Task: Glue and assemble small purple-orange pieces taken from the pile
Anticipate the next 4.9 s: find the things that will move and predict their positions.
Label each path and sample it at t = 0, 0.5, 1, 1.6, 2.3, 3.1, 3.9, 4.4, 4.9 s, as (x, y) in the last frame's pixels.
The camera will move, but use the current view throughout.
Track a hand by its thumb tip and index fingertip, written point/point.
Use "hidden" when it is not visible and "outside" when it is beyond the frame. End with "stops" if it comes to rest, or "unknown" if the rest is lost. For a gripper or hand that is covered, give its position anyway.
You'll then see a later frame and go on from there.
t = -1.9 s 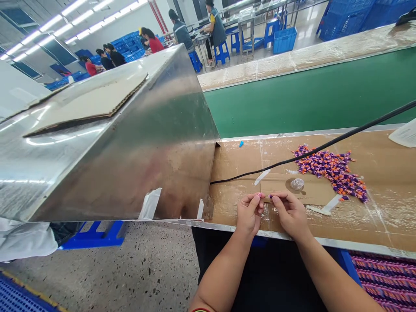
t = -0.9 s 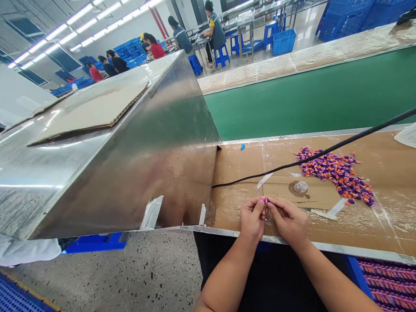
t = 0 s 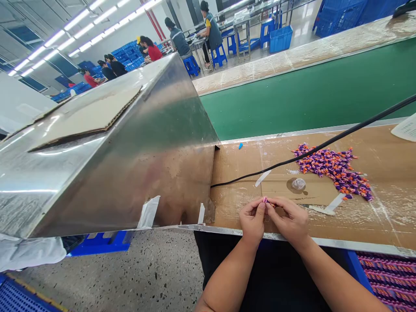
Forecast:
small purple-orange piece: (266, 201) (265, 202) (269, 206) (270, 207) (269, 207) (272, 202) (300, 180) (299, 180) (304, 175)
small pink plastic piece: (264, 199) (262, 201) (266, 205) (268, 206) (268, 206) (264, 200) (248, 250) hidden hidden
left hand: (263, 203)/(265, 200) (259, 202)/(264, 201) (263, 204)/(265, 205) (266, 207)/(270, 205) (266, 207)/(269, 205) (264, 201)/(264, 197) (241, 245)/(243, 246) unknown
right hand: (268, 203)/(264, 202) (267, 206)/(264, 207) (270, 207)/(269, 207) (272, 207)/(270, 208) (271, 207)/(268, 209) (273, 206)/(271, 203) (304, 180)/(298, 181) (303, 181)/(298, 182) (308, 176)/(306, 179)

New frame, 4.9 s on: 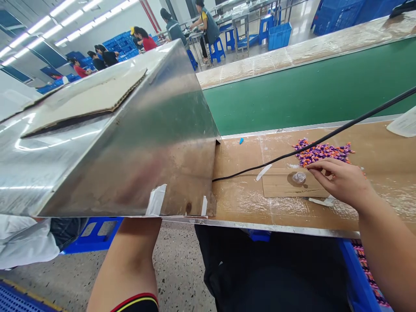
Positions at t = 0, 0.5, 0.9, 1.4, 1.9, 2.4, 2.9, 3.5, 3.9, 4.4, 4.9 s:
small purple-orange piece: (306, 167) (330, 166) (277, 198) (269, 195) (271, 194) (271, 195) (273, 195) (266, 196) stops
small pink plastic piece: hidden hidden (249, 208) (264, 192) (263, 192) (268, 192) (269, 194) (262, 194) stops
right hand: (309, 168)/(307, 171) (322, 167)/(321, 167) (280, 199)/(277, 198) (272, 197)/(267, 195) (273, 195)/(271, 193) (273, 196)/(270, 194) (275, 197)/(271, 195) (269, 198)/(264, 197) stops

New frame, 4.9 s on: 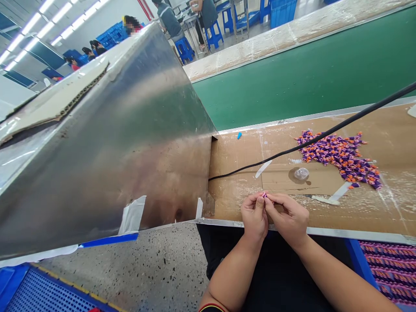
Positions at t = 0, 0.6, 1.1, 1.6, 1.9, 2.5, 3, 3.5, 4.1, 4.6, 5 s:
small purple-orange piece: (265, 196) (268, 197) (268, 197) (267, 198) (266, 198) (266, 201) (268, 200) (266, 201) (265, 201) (276, 199) (285, 205)
left hand: (262, 197)/(264, 196) (260, 201)/(267, 198) (266, 200)/(268, 196) (264, 199)/(268, 198) (262, 200)/(267, 198) (261, 201)/(265, 201) (262, 203)/(265, 199) (264, 205)/(268, 202) (263, 204)/(266, 202) (262, 199)/(267, 197) (255, 204)/(261, 203)
right hand: (267, 198)/(264, 199) (269, 198)/(266, 199) (271, 198)/(266, 197) (272, 201)/(263, 200) (272, 202)/(262, 200) (270, 205)/(262, 203) (272, 203)/(266, 207) (272, 204)/(264, 206) (271, 202)/(264, 203) (285, 200)/(277, 202) (286, 207)/(279, 206)

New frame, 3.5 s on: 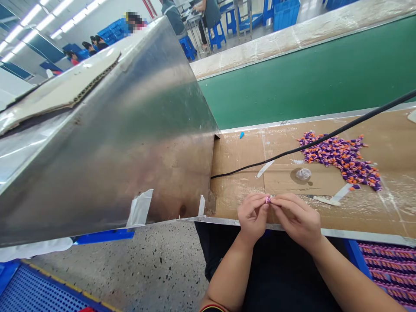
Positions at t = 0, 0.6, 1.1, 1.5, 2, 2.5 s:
small purple-orange piece: (269, 199) (268, 200) (278, 199) (286, 205) stops
left hand: (267, 204)/(271, 201) (266, 202)/(269, 201) (265, 198)/(269, 196) (258, 203)/(263, 202) (240, 225)/(246, 225) (251, 221)/(257, 221)
right hand: (275, 203)/(268, 205) (274, 201)/(267, 202) (287, 199)/(279, 201) (288, 207)/(281, 206) (288, 208)/(284, 208) (285, 207)/(288, 211)

